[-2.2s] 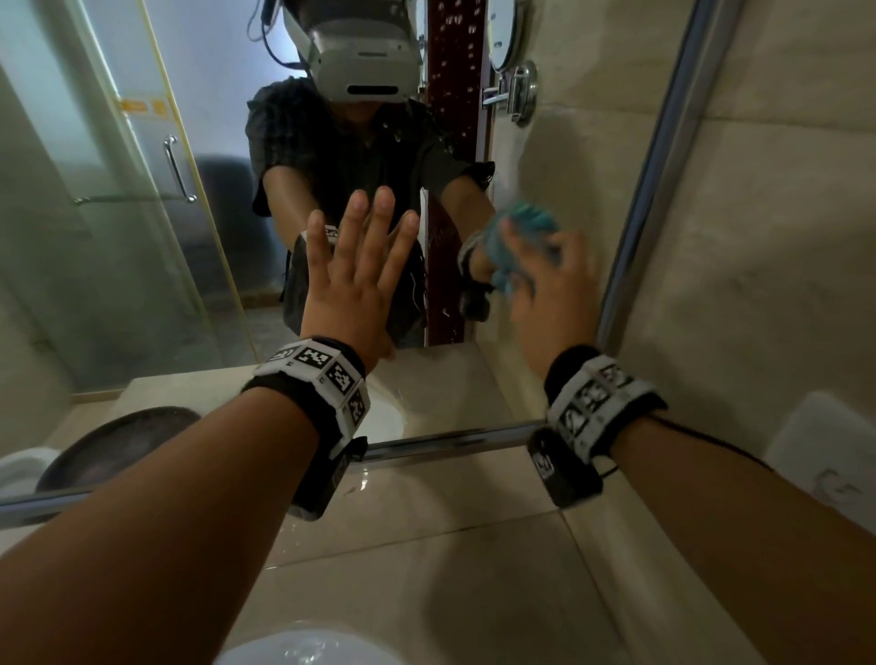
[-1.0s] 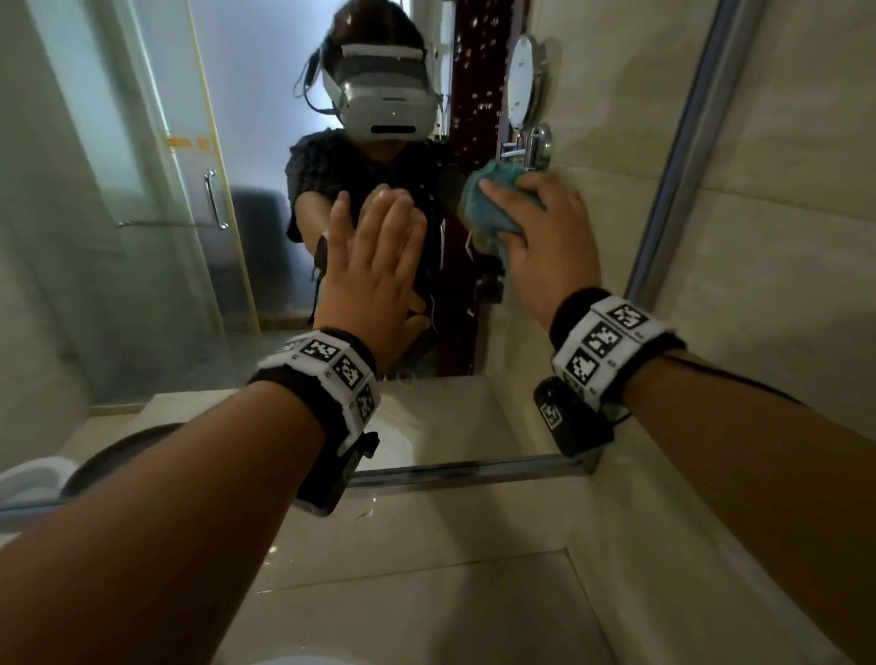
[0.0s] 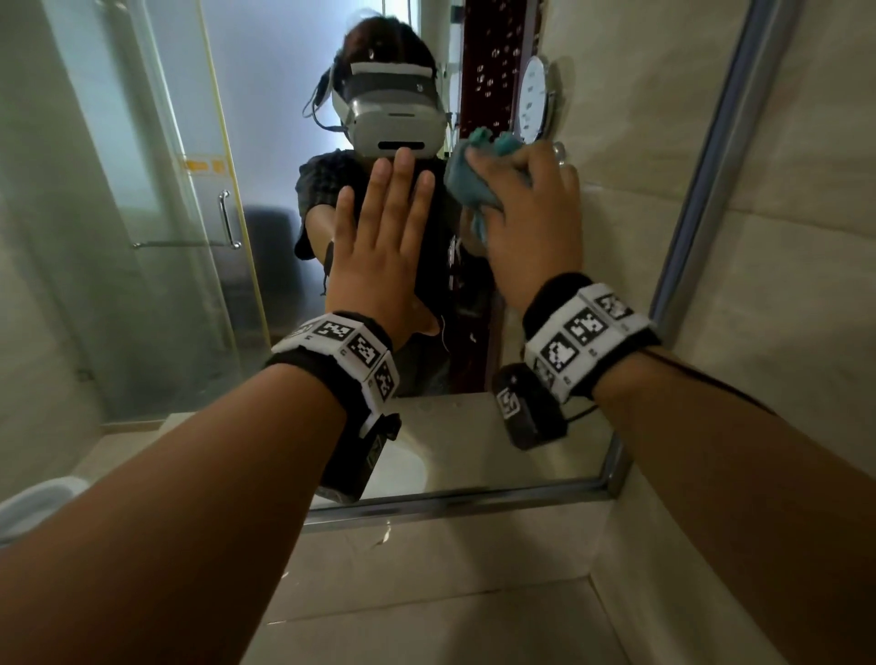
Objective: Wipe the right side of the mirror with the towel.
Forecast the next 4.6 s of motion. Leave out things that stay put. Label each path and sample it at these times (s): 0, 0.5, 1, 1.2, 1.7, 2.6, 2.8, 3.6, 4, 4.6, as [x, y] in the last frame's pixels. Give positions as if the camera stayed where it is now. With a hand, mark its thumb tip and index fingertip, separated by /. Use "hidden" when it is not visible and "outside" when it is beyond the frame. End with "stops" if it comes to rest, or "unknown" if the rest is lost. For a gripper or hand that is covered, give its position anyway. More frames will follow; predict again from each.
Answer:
teal cloth towel: [479, 170] [515, 217] [523, 259] [573, 223] [594, 217] [610, 197] [627, 187] [479, 71] [462, 7] [444, 15]
left hand: [437, 319]/[420, 173] [436, 324]/[421, 175] [440, 325]/[422, 171] [479, 319]/[455, 172] [497, 315]/[497, 165] [500, 315]/[497, 167] [500, 314]/[496, 165] [448, 229]/[406, 22] [452, 228]/[405, 25] [394, 232]/[339, 12]
right hand: [484, 207]/[464, 157] [492, 262]/[488, 233] [533, 289]/[511, 239] [581, 248]/[575, 192] [599, 229]/[604, 177] [611, 202]/[625, 162] [616, 206]/[636, 153] [500, 101]/[477, 38] [477, 37]/outside [453, 68]/outside

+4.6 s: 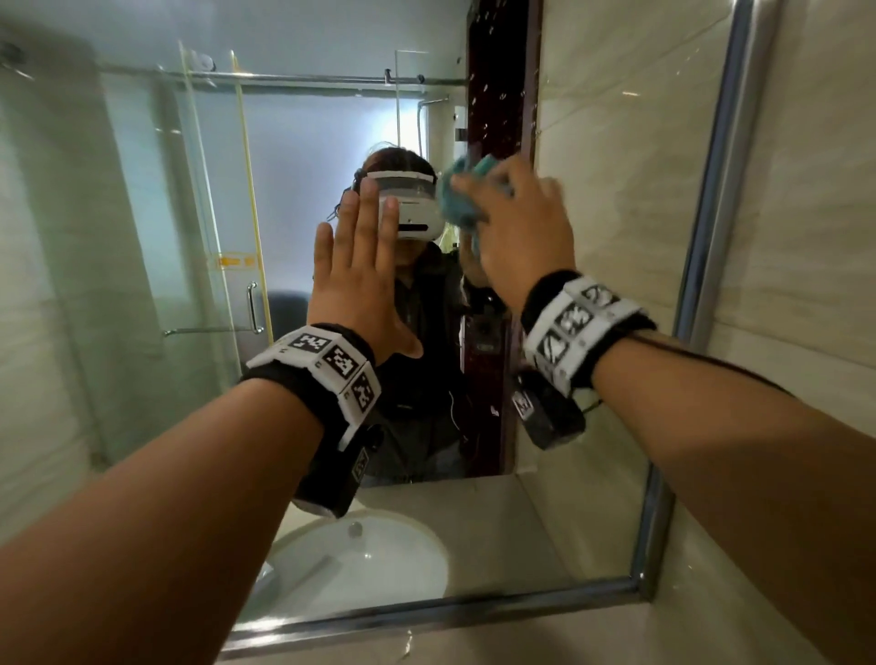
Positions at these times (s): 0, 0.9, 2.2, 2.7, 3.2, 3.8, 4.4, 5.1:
teal cloth towel: [465, 192] [500, 182] [575, 219] [649, 220] [545, 337] [553, 353] [539, 399] [549, 415]
left hand: [425, 349]/[387, 196] [429, 349]/[384, 192] [472, 329]/[449, 168] [473, 330]/[450, 168] [481, 332]/[460, 191] [544, 388]/[520, 318] [510, 366]/[487, 370] [547, 406]/[534, 362]
right hand: [473, 227]/[454, 180] [499, 206]/[492, 154] [580, 236]/[561, 196] [655, 223]/[656, 178] [556, 341]/[535, 309] [576, 354]/[585, 330] [570, 409]/[539, 348] [564, 367]/[568, 319]

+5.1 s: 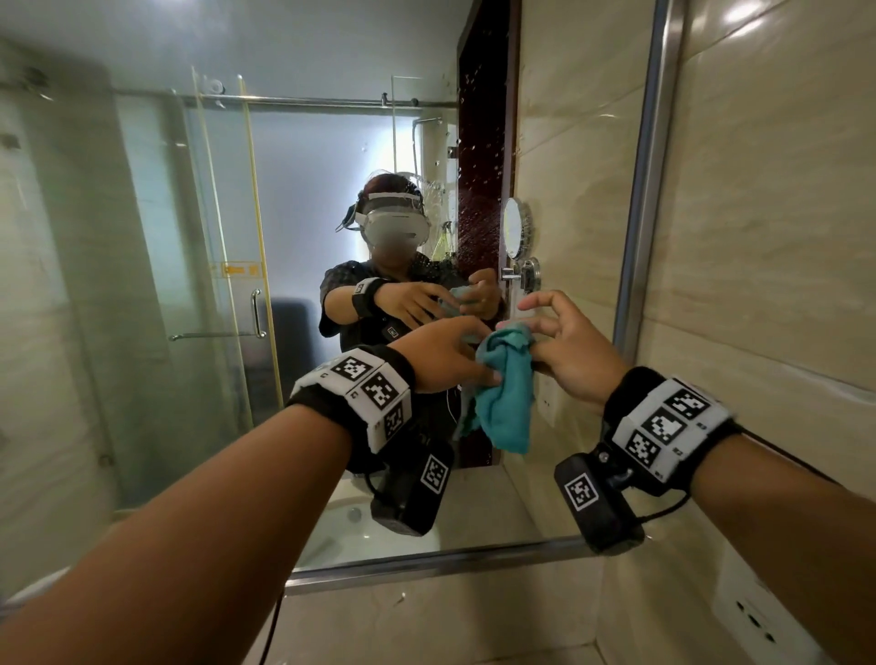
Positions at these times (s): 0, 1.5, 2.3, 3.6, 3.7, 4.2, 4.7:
teal cloth towel: [504, 384] [478, 357] [498, 202] [456, 188] [442, 219] [463, 159] [438, 194]
left hand: [501, 376]/[495, 346] [461, 344]/[467, 316] [451, 244]/[429, 148] [432, 280]/[409, 155] stops
right hand: [516, 349]/[516, 314] [489, 358]/[478, 320] [513, 220]/[495, 194] [457, 217]/[446, 186] [437, 258]/[429, 216] [471, 181]/[451, 140] [434, 223]/[413, 199]

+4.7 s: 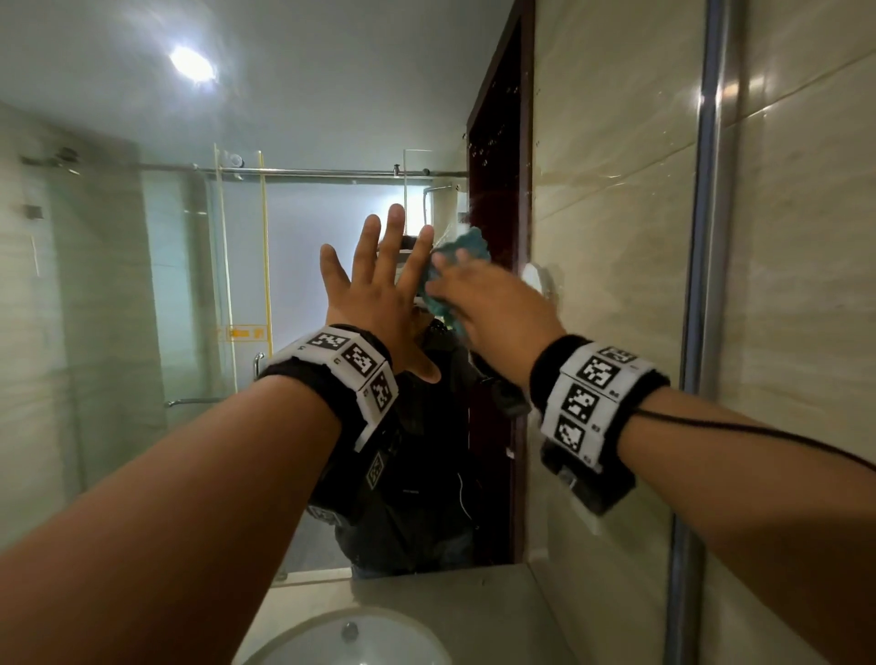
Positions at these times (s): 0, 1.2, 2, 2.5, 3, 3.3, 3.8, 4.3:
teal cloth towel: [456, 269] [461, 257] [523, 203] [558, 229] [509, 283] [609, 241] [565, 283] [576, 327]
left hand: [447, 371]/[422, 223] [448, 372]/[422, 224] [447, 376]/[421, 223] [480, 344]/[458, 191] [491, 351]/[456, 188] stops
right hand: [451, 303]/[426, 274] [441, 274]/[456, 223] [524, 220]/[506, 181] [560, 254]/[540, 215] [521, 309]/[488, 273] [603, 278]/[578, 228] [572, 321]/[547, 266] [567, 356]/[558, 310]

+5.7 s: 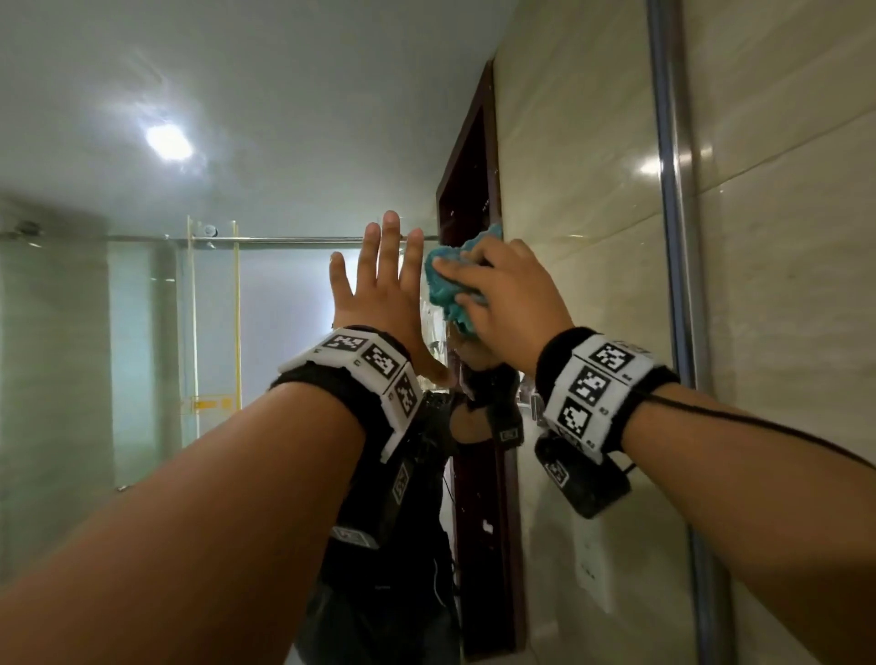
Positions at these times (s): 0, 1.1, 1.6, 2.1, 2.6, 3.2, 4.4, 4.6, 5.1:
teal cloth towel: [453, 277] [453, 282] [463, 286] [500, 226] [560, 187] [584, 209] [634, 221] [575, 289] [514, 383]
left hand: [459, 373]/[408, 226] [462, 378]/[408, 226] [473, 357]/[433, 208] [492, 363]/[454, 210] [493, 364]/[454, 210] [499, 366]/[454, 208] [491, 364]/[453, 207] [491, 363]/[456, 204] [507, 465]/[471, 323]
right hand: [459, 291]/[437, 253] [466, 293]/[432, 261] [484, 292]/[446, 255] [520, 236]/[489, 196] [567, 183]/[544, 146] [598, 216]/[579, 172] [652, 214]/[633, 170] [588, 308]/[562, 261] [528, 413]/[487, 365]

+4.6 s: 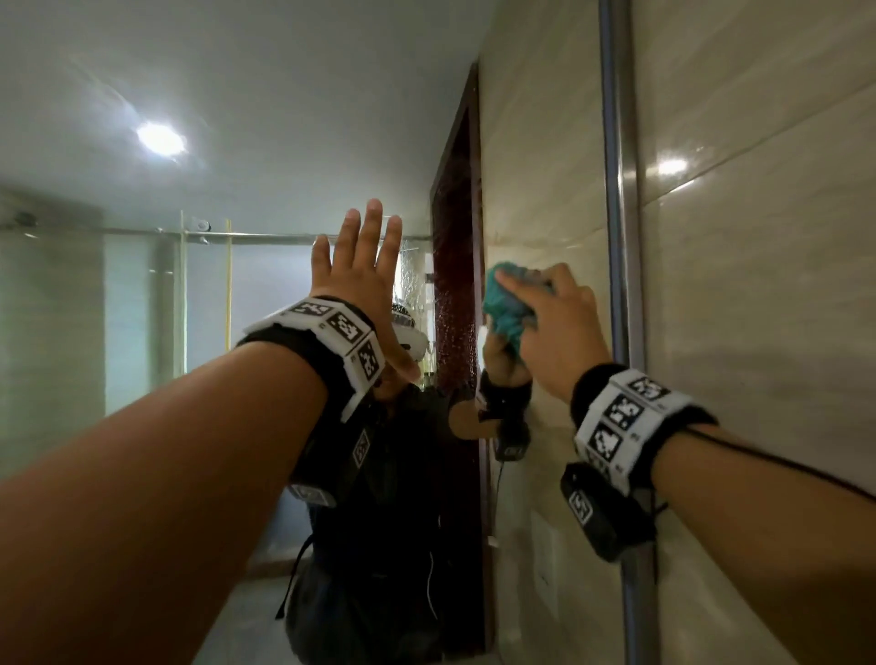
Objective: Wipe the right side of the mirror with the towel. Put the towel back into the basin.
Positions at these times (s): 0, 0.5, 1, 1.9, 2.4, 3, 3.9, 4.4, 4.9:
teal cloth towel: [509, 299] [443, 392] [447, 310] [479, 510] [480, 521] [539, 526] outside outside hidden
left hand: [423, 371]/[389, 212] [434, 474]/[397, 331] [436, 487]/[397, 338] [441, 492]/[405, 348] [437, 601]/[430, 452] [436, 608]/[430, 451] outside/[468, 614] outside unknown
right hand: [522, 319]/[497, 270] [458, 423]/[415, 373] [460, 338]/[427, 291] [517, 553]/[450, 529] [507, 570]/[456, 527] [529, 538]/[525, 511] outside outside unknown

